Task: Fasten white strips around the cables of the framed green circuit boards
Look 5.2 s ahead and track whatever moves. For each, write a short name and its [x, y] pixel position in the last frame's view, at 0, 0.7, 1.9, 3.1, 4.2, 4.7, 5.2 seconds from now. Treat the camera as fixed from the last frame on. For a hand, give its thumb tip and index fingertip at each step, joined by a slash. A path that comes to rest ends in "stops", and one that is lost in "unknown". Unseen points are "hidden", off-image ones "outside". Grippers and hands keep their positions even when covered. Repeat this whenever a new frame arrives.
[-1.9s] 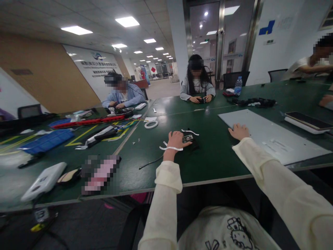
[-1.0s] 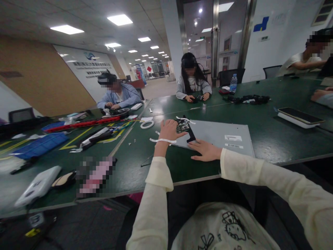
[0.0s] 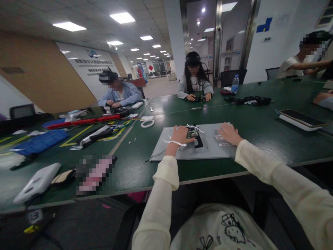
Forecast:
white adhesive strip: [175, 142] [179, 144] [188, 145] [188, 145] [189, 141] [189, 140] [188, 138]
left hand: [195, 139]/[188, 133] [198, 142]/[192, 137] [197, 132]/[195, 129] [196, 133]/[191, 128] [196, 135]/[195, 130] stops
right hand: [219, 130]/[220, 125] [214, 134]/[213, 128] [213, 134]/[212, 128] [199, 131]/[200, 132] [200, 132]/[200, 133] stops

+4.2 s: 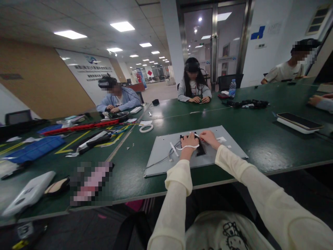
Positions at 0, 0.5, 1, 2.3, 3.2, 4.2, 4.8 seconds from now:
white adhesive strip: [188, 146] [188, 145] [188, 142] [160, 145] [157, 152] [154, 154] [156, 155]
left hand: [196, 139]/[194, 135] [196, 139]/[195, 137] [196, 138]/[195, 136] [172, 140]/[171, 138] [172, 143]/[172, 143] [170, 139]/[169, 139] [171, 144]/[172, 141]
right hand: [200, 136]/[199, 137] [201, 137]/[199, 136] [200, 138]/[201, 136] [202, 138]/[199, 135] [189, 146]/[184, 144] [178, 161]/[173, 157] [176, 169]/[172, 159]

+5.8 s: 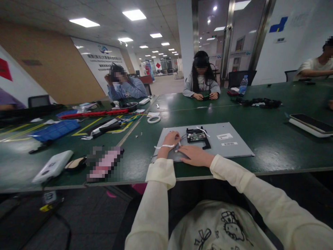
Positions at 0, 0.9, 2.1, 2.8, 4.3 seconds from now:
grey flat metal panel: [202, 142] [202, 142] [202, 142] [200, 142] [259, 131]
black-framed green circuit board with cables: [197, 136] [197, 136] [197, 136] [197, 136] [249, 123]
white adhesive strip: [165, 146] hidden [207, 137] [205, 135] [205, 135]
left hand: [179, 138]/[179, 137] [186, 127]/[186, 128] [202, 142]/[200, 144] [190, 142]/[189, 144] [199, 153]/[198, 159]

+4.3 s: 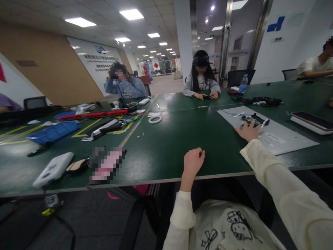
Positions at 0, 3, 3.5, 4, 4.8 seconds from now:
black-framed green circuit board with cables: [253, 121] [259, 117] [256, 119] [253, 109] [200, 128]

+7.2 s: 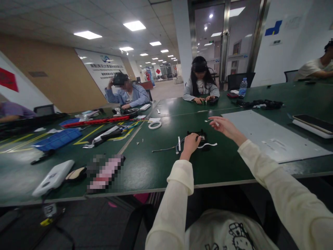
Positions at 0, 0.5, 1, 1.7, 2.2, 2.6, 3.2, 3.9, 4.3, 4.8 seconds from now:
black-framed green circuit board with cables: [196, 140] [196, 140] [196, 139] [197, 138] [197, 138] [197, 138] [196, 134] [195, 134] [194, 132] [194, 132]
white adhesive strip: [214, 123] [188, 149] [187, 149] [185, 148] stops
right hand: [214, 121]/[211, 118] [189, 150]/[183, 150] [198, 138]/[192, 137] [233, 129]/[236, 128] [233, 129]/[236, 128] [232, 129]/[236, 127] [233, 129]/[236, 127] [207, 138]/[212, 142] [209, 131]/[213, 137] [206, 137]/[212, 140]

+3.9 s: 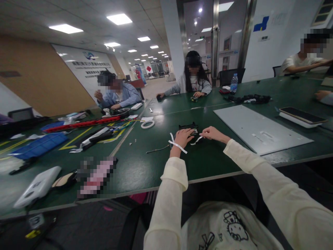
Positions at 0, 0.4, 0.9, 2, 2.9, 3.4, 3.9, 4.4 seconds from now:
grey flat metal panel: [257, 128] [257, 128] [257, 128] [256, 127] [230, 133] [208, 142] [205, 143] [201, 141]
black-framed green circuit board with cables: [188, 132] [187, 130] [187, 129] [187, 129] [189, 127] [191, 130] [195, 134] [196, 135]
right hand: [199, 135]/[205, 139] [202, 128]/[205, 133] [199, 134]/[205, 136] [225, 123]/[232, 122] [202, 142]/[206, 132] [198, 168]/[192, 150] [231, 136]/[230, 128] [225, 134]/[222, 126]

